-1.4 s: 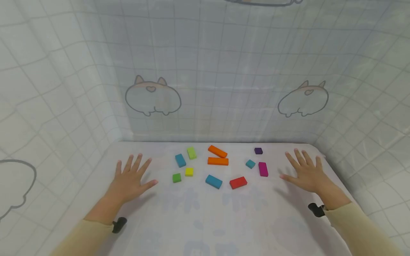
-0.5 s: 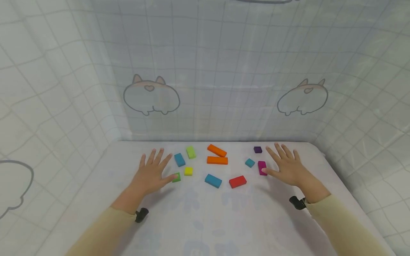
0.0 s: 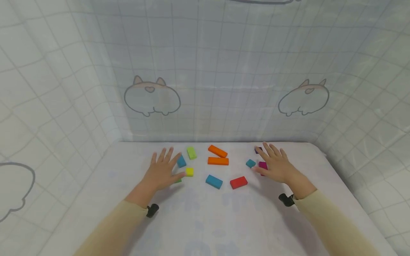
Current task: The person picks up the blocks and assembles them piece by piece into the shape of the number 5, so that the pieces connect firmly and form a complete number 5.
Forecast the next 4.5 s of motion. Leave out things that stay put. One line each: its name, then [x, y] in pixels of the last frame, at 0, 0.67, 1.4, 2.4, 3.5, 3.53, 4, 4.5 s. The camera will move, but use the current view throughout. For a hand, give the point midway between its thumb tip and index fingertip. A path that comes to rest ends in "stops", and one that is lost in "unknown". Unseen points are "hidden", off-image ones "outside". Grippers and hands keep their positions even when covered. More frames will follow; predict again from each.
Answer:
light green block: [192, 153] [192, 153] [192, 153] [192, 153] [194, 153] [194, 153] [197, 154] [203, 156]
left hand: [176, 164] [188, 159] [192, 153] [187, 150] [188, 154] [189, 154] [192, 155] [198, 157]
right hand: [250, 158] [233, 155] [221, 149] [216, 149] [218, 155] stops

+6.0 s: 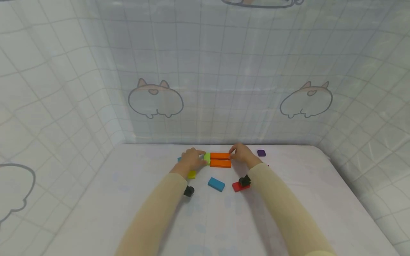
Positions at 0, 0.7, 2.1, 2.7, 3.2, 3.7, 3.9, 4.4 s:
small purple block: [261, 153] hidden [260, 152] [257, 155] [248, 157] [240, 156] [238, 156] [234, 155]
right hand: [224, 157] [232, 149] [257, 152] [254, 156] [244, 158] [236, 157] [233, 157] [230, 156]

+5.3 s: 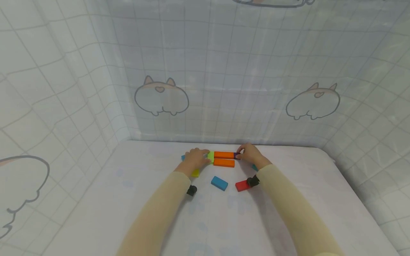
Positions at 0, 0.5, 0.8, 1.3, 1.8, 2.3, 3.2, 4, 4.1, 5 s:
blue rectangular block: [219, 183] [219, 183] [219, 183] [219, 183] [219, 183] [219, 183] [216, 180] [210, 171] stops
left hand: [204, 157] [204, 157] [204, 157] [196, 155] [198, 163] [207, 175] [207, 178] [201, 170] stops
right hand: [232, 156] [231, 156] [231, 157] [231, 155] [228, 161] [228, 163] [228, 165] [229, 168] stops

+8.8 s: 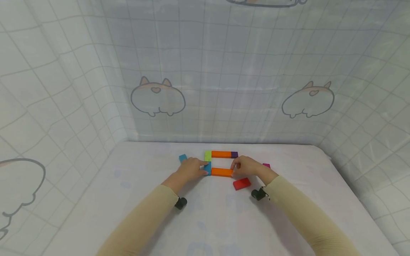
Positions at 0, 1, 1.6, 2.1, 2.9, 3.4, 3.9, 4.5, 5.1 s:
small teal block: hidden hidden hidden hidden [253, 165] [254, 165] [250, 167] [244, 169] [240, 173]
right hand: [226, 174] [227, 174] [227, 175] [228, 173] [248, 164] [250, 166] [246, 168] [240, 171] [235, 174]

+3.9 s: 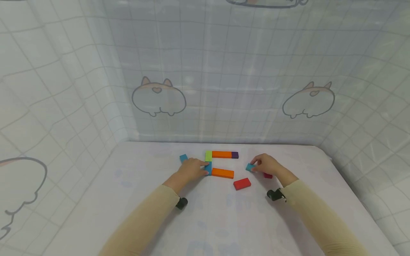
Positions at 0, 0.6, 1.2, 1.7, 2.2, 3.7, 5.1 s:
small teal block: [250, 167] [244, 170] [240, 173] stops
right hand: [246, 169] [240, 171] [236, 174] [234, 175] [234, 175] [240, 176] [243, 186]

